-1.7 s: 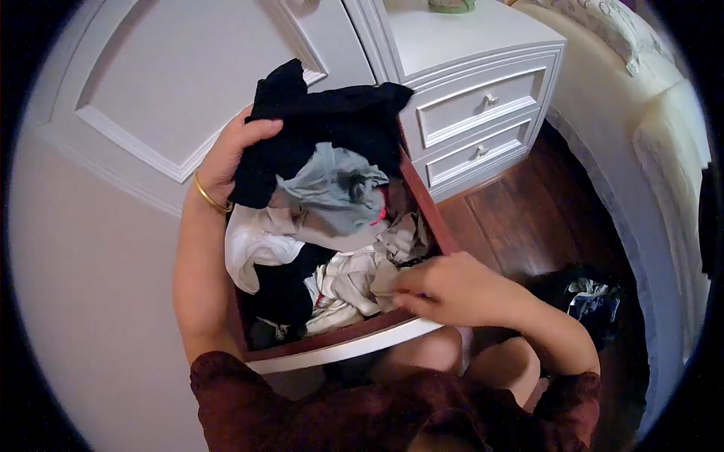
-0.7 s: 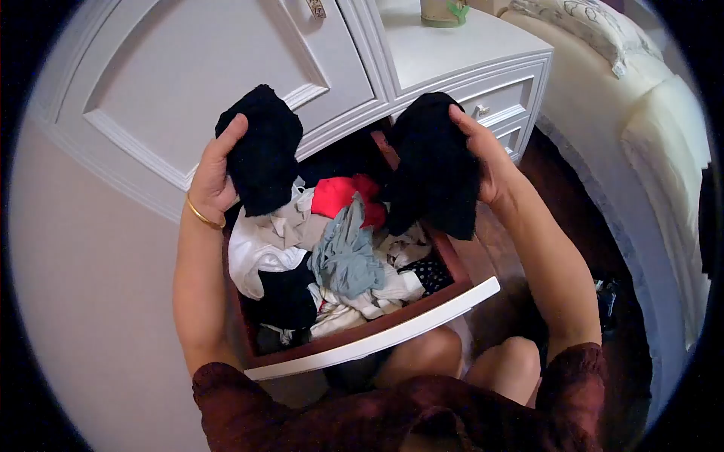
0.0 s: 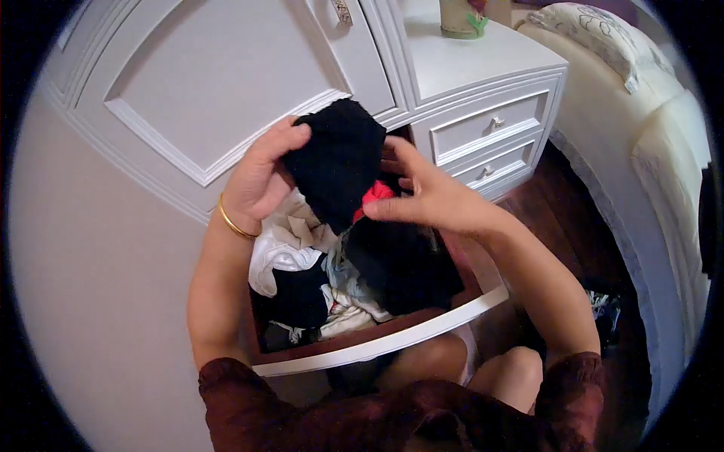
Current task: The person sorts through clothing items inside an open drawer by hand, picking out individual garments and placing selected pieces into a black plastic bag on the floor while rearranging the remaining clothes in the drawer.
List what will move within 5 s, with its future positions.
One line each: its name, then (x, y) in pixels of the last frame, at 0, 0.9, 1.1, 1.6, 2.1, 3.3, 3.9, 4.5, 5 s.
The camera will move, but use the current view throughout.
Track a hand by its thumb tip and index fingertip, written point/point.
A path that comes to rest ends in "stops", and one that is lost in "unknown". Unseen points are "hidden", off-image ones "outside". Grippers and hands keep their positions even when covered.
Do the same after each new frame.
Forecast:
black lace underwear: (336, 158) (454, 122) (477, 128) (587, 194) (588, 316) hidden hidden hidden hidden
black garment: (402, 266) (402, 266) (402, 266) (402, 266) (416, 267) (395, 221) (386, 224) stops
black polka-dot garment: (436, 286) (436, 286) (436, 286) (436, 286) (436, 286) (436, 286) (346, 214) (402, 284) (402, 284)
pale pink and cream garment: hidden hidden hidden hidden hidden hidden (399, 245) (426, 261) (391, 217)
left hand: (309, 126)/(324, 120) (338, 60)/(356, 60) (387, 42)/(405, 51) (622, 157)/(584, 105) (379, 299)/(416, 257) (394, 274)/(422, 238) (335, 212)/(357, 200) (394, 283)/(403, 249) (350, 192)/(366, 172)
right hand: (371, 204)/(371, 153) (561, 72)/(544, 73) (578, 80)/(559, 80) (601, 182)/(590, 150) (577, 332)/(593, 306) (411, 324)/(428, 308) (421, 336)/(439, 320) stops

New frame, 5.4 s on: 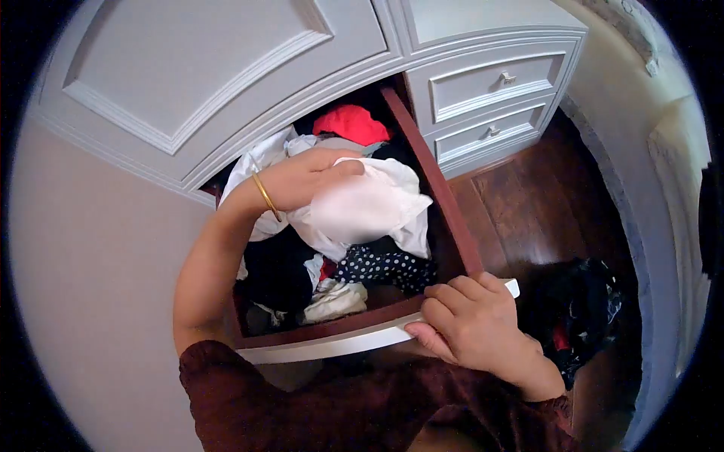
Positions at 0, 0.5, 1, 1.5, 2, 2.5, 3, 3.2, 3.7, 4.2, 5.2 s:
grey-green underwear: (334, 189) (334, 189) (334, 189) (327, 201) (348, 186) (373, 170) hidden hidden hidden hidden hidden
pale pink and cream garment: (368, 209) (358, 193) (380, 268) stops
white satin garment: (258, 164) (258, 164) (243, 222) (256, 225) (313, 215) (315, 232) (349, 182) (342, 183) hidden hidden hidden
beige underwear: (283, 174) (283, 174) (283, 174) (286, 178) (351, 181) (366, 176) (382, 171) (377, 186) (362, 233) stops
light blue underwear: hidden hidden hidden hidden hidden hidden (208, 195) (208, 195) (208, 195) (268, 181) (332, 272)
light grey underwear: hidden hidden hidden hidden hidden hidden hidden (241, 168) (241, 168) (278, 158) (197, 118)
left hand: (359, 171)/(371, 178) (330, 142)/(354, 147) (246, 191)/(246, 158) (248, 245)/(261, 182) (314, 248)/(320, 185) (230, 203)/(232, 194) (285, 195)/(264, 157) (310, 198)/(291, 158) (317, 231)/(334, 212) (272, 184)/(267, 168) (146, 68)/(173, 52)
right hand: (413, 325)/(441, 319) (414, 327)/(444, 323) (450, 320)/(448, 301) (339, 195)/(309, 187) (382, 204)/(377, 189) (317, 231)/(302, 206) (365, 213)/(357, 194) (351, 215)/(348, 202) (297, 195)/(299, 186) (308, 215)/(309, 198) (276, 107)/(271, 68)

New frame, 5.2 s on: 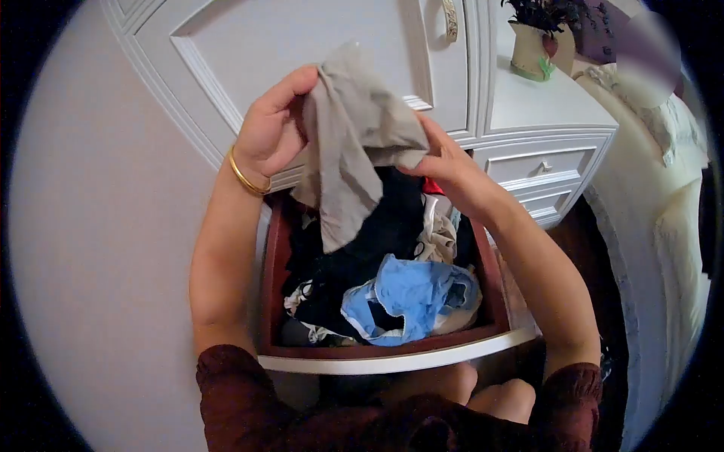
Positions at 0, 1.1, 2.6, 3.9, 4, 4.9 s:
light blue underwear: (409, 296) (429, 213) (594, 388) stops
light grey underwear: (353, 141) (289, 219) (303, 249) (337, 247) stops
charcoal briefs with white trim: hidden hidden hidden (313, 140) (329, 147) (437, 114)
left hand: (310, 74)/(338, 73) (396, 270)/(421, 209) (323, 252)/(319, 205) (290, 149)/(293, 135) (288, 95)/(306, 119) (350, 97)/(339, 112)
right hand: (406, 158)/(396, 121) (457, 160)/(449, 157) (611, 355)/(620, 318) (366, 255)/(357, 240) (368, 247)/(350, 221) (561, 69)/(552, 65)

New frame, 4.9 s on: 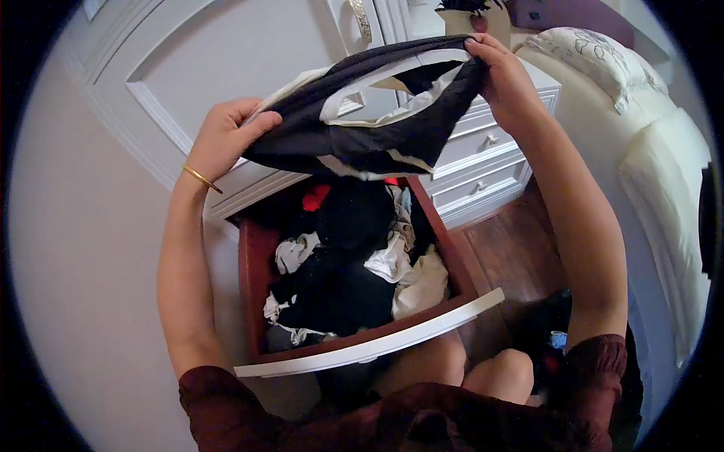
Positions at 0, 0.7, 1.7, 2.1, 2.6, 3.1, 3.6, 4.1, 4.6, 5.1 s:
light grey underwear: (296, 252) (296, 252) (292, 224) (312, 243) stops
charcoal briefs with white trim: (368, 111) (370, 168) (386, 202) (383, 208) stops
black bra pad: hidden hidden (208, 180) (300, 167) (281, 210) hidden hidden hidden hidden hidden
red lace underwear: hidden hidden (275, 248) (265, 238) (251, 225) (236, 211) (196, 192) (268, 174) (316, 219) (412, 248)
black camisole with thin straps: hidden hidden hidden hidden hidden (274, 220) (275, 222) (366, 190) (430, 181) (626, 179)
left hand: (277, 112)/(272, 127) (302, 154)/(292, 177) (212, 146)/(223, 163) (294, 184)/(300, 183) (289, 266)/(293, 258) (241, 209)/(250, 199) (188, 166)/(227, 161) (257, 157)/(273, 149) (295, 171)/(288, 178) (572, 180)/(573, 92)
right hand: (469, 41)/(461, 41) (363, 99)/(350, 108) (363, 248)/(354, 243) (308, 200)/(306, 186) (328, 240)/(317, 208) (361, 257)/(360, 242) (338, 242)/(320, 191) (376, 160)/(346, 169) (454, 121)/(437, 139) (628, 141)/(601, 127)

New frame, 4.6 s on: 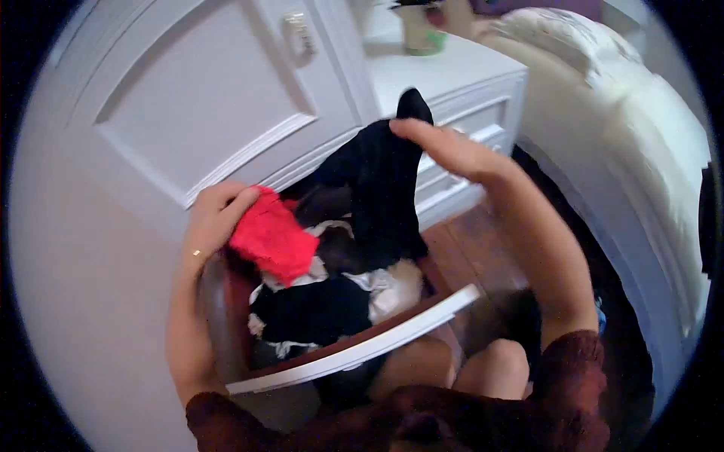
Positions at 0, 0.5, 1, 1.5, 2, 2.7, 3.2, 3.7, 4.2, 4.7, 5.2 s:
red lace underwear: (275, 237) (368, 257) (368, 257) (368, 257) (368, 257) (368, 257) (368, 257) (368, 257) (368, 257) (294, 241) (261, 190)
black camisole with thin straps: (382, 186) (596, 157) (613, 185) (599, 185) (542, 141) (502, 121) (503, 120) (353, 202) (234, 238) hidden hidden
left hand: (252, 193)/(249, 199) (532, 166)/(525, 71) (574, 147)/(570, 156) (565, 121)/(564, 123) (453, 76)/(456, 62) (364, 8)/outside (381, 31)/(388, 18) (316, 134)/(327, 121) (188, 201)/(192, 205) (288, 235)/(304, 208) (189, 172)/(205, 174)
right hand: (398, 122)/(388, 142) (594, 115)/(562, 103) (640, 166)/(631, 157) (640, 161)/(634, 150) (580, 110)/(569, 97) (566, 92)/(558, 64) (569, 88)/(560, 68) (325, 371)/(285, 359) (356, 223)/(358, 212) (332, 226)/(320, 213) (352, 145)/(336, 143)

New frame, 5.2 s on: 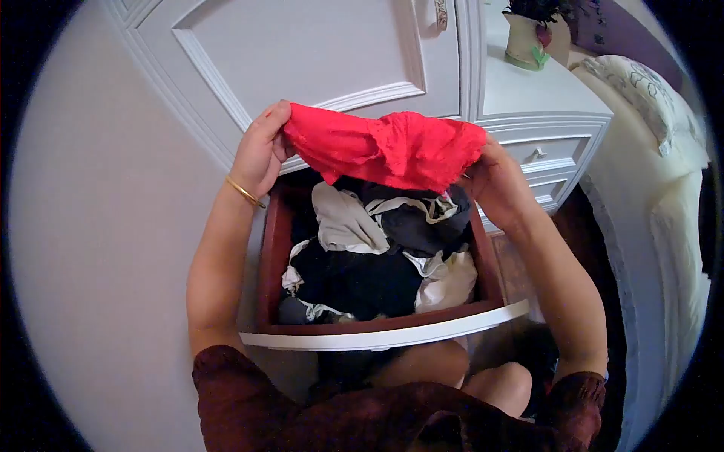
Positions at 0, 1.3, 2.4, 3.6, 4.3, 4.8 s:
red lace underwear: (385, 147) (344, 196) (387, 170) stops
white camisole with thin straps: (292, 275) (303, 285) (295, 194) (348, 251) (373, 258) (373, 258)
blue folded garment: hidden hidden (301, 267) (275, 214) hidden hidden
cream underwear: hidden hidden (340, 302) (340, 302) (337, 266) (317, 181)
left hand: (281, 103)/(300, 111) (303, 283)/(297, 275) (276, 130)/(288, 131) (285, 214)/(291, 183) (323, 255)/(332, 253) (302, 129)/(314, 137)
right hand: (470, 134)/(450, 126) (395, 222)/(376, 192) (386, 230)/(365, 212) (397, 222)/(370, 199) stops

